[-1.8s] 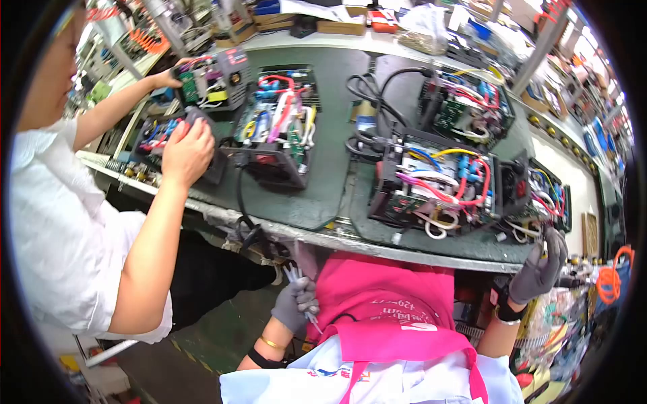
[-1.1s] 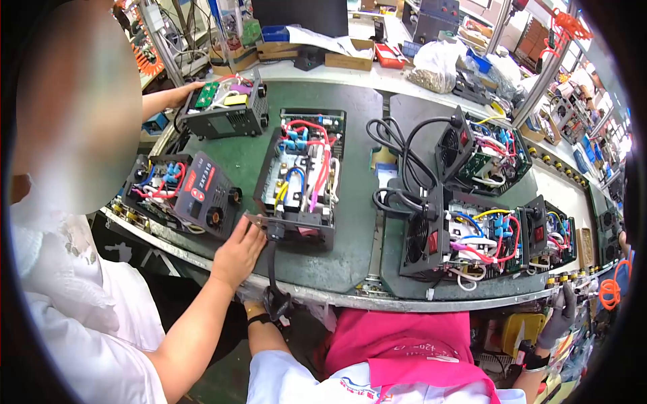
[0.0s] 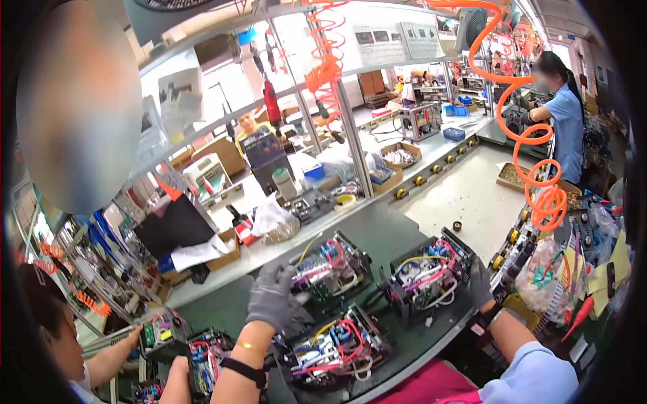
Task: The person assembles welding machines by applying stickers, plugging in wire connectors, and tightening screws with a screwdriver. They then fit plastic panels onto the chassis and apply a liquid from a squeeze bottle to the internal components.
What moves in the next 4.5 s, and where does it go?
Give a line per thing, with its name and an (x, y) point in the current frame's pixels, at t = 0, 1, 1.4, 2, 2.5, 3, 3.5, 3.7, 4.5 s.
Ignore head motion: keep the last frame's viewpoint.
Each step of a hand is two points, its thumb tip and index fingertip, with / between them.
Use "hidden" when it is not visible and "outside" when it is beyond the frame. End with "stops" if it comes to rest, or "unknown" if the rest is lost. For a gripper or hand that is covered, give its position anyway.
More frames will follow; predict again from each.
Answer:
open black welding machine: (332, 348) (332, 348) (336, 347) (342, 345) (347, 343) stops
open black welding machine: (430, 275) (395, 241) stops
open black welding machine: (329, 271) (309, 249) stops
rectangular translucent sticker: hidden (579, 347) (579, 347) (579, 347) (579, 347) (578, 347) (477, 396) outside (419, 300)
left hand: (301, 300)/(290, 272) (283, 285)/(280, 265) unknown
right hand: (475, 261)/(467, 255) (421, 233)/(421, 222) unknown

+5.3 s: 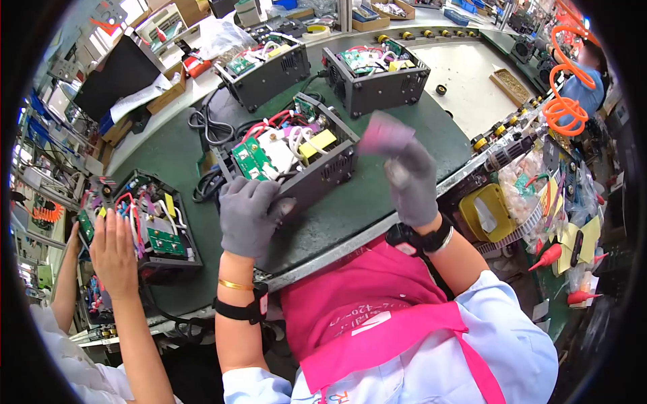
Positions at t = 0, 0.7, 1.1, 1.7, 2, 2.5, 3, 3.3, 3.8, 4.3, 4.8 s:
open black welding machine: (286, 159) (288, 157) (290, 153) (289, 152) (295, 154) (291, 153) (285, 162) (282, 165) (319, 157) stops
rectangular translucent sticker: (386, 135) (323, 194) (326, 192) (336, 193) (334, 187) (319, 209) (319, 209) (319, 209) (319, 209) (319, 209) hidden
rectangular translucent sticker: (543, 311) (543, 311) (543, 311) (543, 311) (543, 311) (543, 311) (543, 311) (543, 311) (542, 295) (394, 257) (421, 129)
left hand: (294, 203)/(274, 190) (311, 203)/(290, 179) (308, 202)/(287, 179) (307, 193)/(286, 180) (285, 210)/(288, 179) (289, 214)/(285, 180) (277, 184)/(254, 182) (270, 187)/(257, 184) (308, 237)/(276, 220) (388, 258)/(383, 250) (386, 141)/(379, 104)
right hand: (375, 167)/(368, 142) (323, 192)/(317, 188) (323, 191)/(317, 186) (321, 190)/(319, 189) (332, 193)/(340, 190) (328, 210)/(327, 210) (502, 283)/(488, 285) (532, 319)/(519, 313) (538, 300)/(540, 297) (403, 259)/(408, 233) (418, 134)/(409, 131)

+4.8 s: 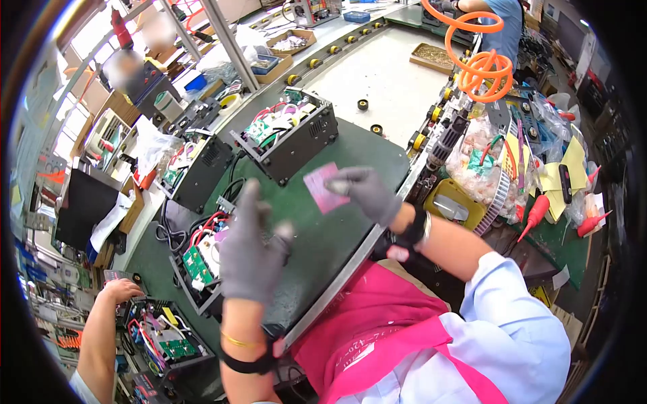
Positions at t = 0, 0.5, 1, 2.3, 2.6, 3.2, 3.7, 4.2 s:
open black welding machine: (288, 133) (288, 127) (288, 131) (291, 131) (292, 132) (295, 132) (348, 239) (348, 239)
rectangular translucent sticker: (327, 188) (312, 142) (312, 141) (308, 139) (308, 139) hidden hidden hidden
left hand: (289, 225)/(269, 195) (294, 159)/(286, 132) (295, 157)/(287, 137) (291, 145)/(287, 138) (279, 149)/(286, 139) (293, 157)/(297, 128) (361, 237)/(372, 208) (370, 299)/(365, 260)
right hand: (329, 190)/(323, 187) (311, 141)/(310, 148) (308, 141)/(312, 152) (320, 147)/(329, 150) (309, 160)/(310, 164) (497, 246)/(484, 252) (572, 281)/(561, 277) (467, 274)/(467, 265)

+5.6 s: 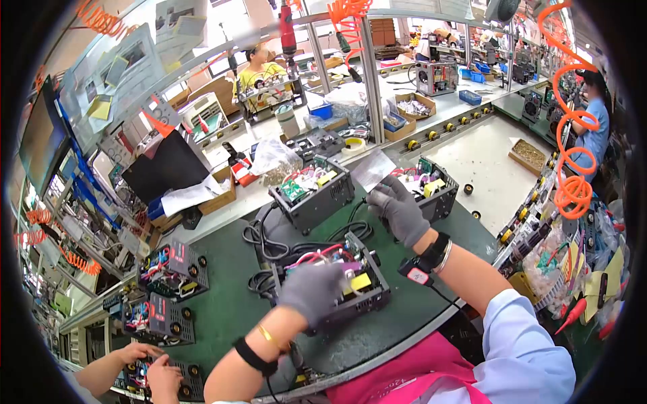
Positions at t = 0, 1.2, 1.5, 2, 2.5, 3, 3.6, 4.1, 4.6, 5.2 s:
open black welding machine: (332, 281) (338, 334) (331, 339) (331, 339) (331, 339) (331, 339) (331, 339) (331, 339) (331, 339) (334, 334)
open black welding machine: (425, 190) (425, 190) (425, 190) (425, 190) (425, 190) (425, 190) (425, 190) (425, 190) (425, 190) (451, 302)
rectangular translucent sticker: (373, 170) (372, 248) (348, 184) (331, 201) (330, 201) stops
left hand: (340, 283)/(331, 274) (330, 340)/(322, 329) (303, 223)/(302, 207) (327, 212)/(312, 191) (321, 208)/(313, 191) (317, 210)/(313, 191) (320, 202)/(312, 193) (305, 205)/(312, 191) (304, 209)/(303, 187) (358, 369)/(340, 348)
right hand: (376, 195)/(377, 178) (415, 294)/(392, 254) (356, 186)/(351, 186) (333, 205)/(334, 207) (331, 204)/(333, 206) (330, 203)/(333, 206) (328, 201)/(332, 205) (327, 211)/(324, 214) (382, 197)/(381, 196) (452, 342)/(460, 303)

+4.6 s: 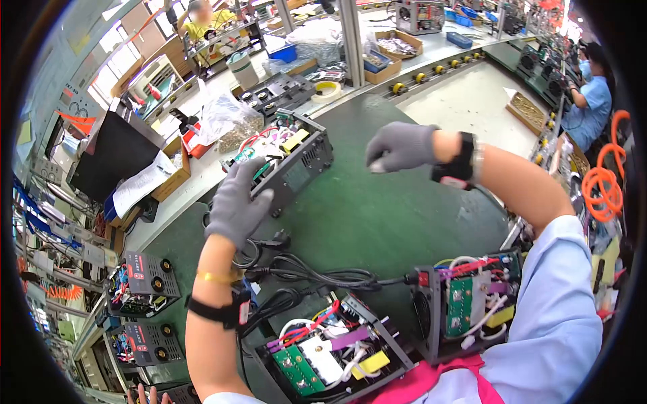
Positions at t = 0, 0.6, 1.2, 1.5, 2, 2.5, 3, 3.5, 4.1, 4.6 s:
open black welding machine: (332, 353) (331, 348) (327, 294) stops
open black welding machine: (470, 303) (464, 301) (445, 201) stops
small white wire connector: hidden hidden hidden hidden hidden hidden (550, 285) (367, 386) (301, 369) (299, 355)
small white wire connector: hidden hidden hidden hidden hidden hidden hidden (362, 398) (283, 389) (282, 373)
left hand: (268, 198)/(262, 166) (369, 403)/(345, 387) (379, 357)/(347, 351) (374, 359)/(348, 349) (415, 388)/(411, 384) (419, 388)/(421, 385) (421, 372)/(426, 353) (340, 385)/(370, 369) (302, 375)/(285, 368) (299, 360)/(287, 350)
right hand: (378, 171)/(376, 166) (468, 355)/(482, 317) (513, 266)/(518, 253) (551, 242)/(550, 237) (543, 247)/(543, 235) (543, 241)/(546, 229) (542, 292)/(547, 280) (370, 393)/(365, 383) (318, 357)/(307, 344) (323, 359)/(306, 344)

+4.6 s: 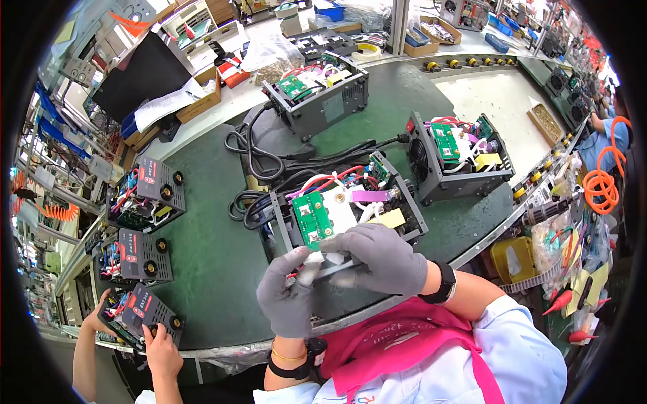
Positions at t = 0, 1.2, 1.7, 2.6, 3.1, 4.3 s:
open black welding machine: (460, 155) (460, 155) (460, 155) (459, 157) (470, 157) (480, 150)
small white wire connector: (314, 259) (329, 259) (329, 257) hidden hidden hidden
small white wire connector: (290, 280) (294, 274) (297, 267) (402, 174) (442, 133) (465, 151)
left hand: (313, 265)/(301, 254) (326, 270)/(317, 260) (328, 263)/(316, 252) (471, 141)/(462, 158) (446, 117)/(444, 123) (457, 158)/(461, 150)
right hand: (338, 266)/(326, 243) (337, 265)/(320, 227) (336, 269)/(314, 229) (478, 168)/(477, 140) (473, 164)/(468, 151) (470, 159)/(473, 152)

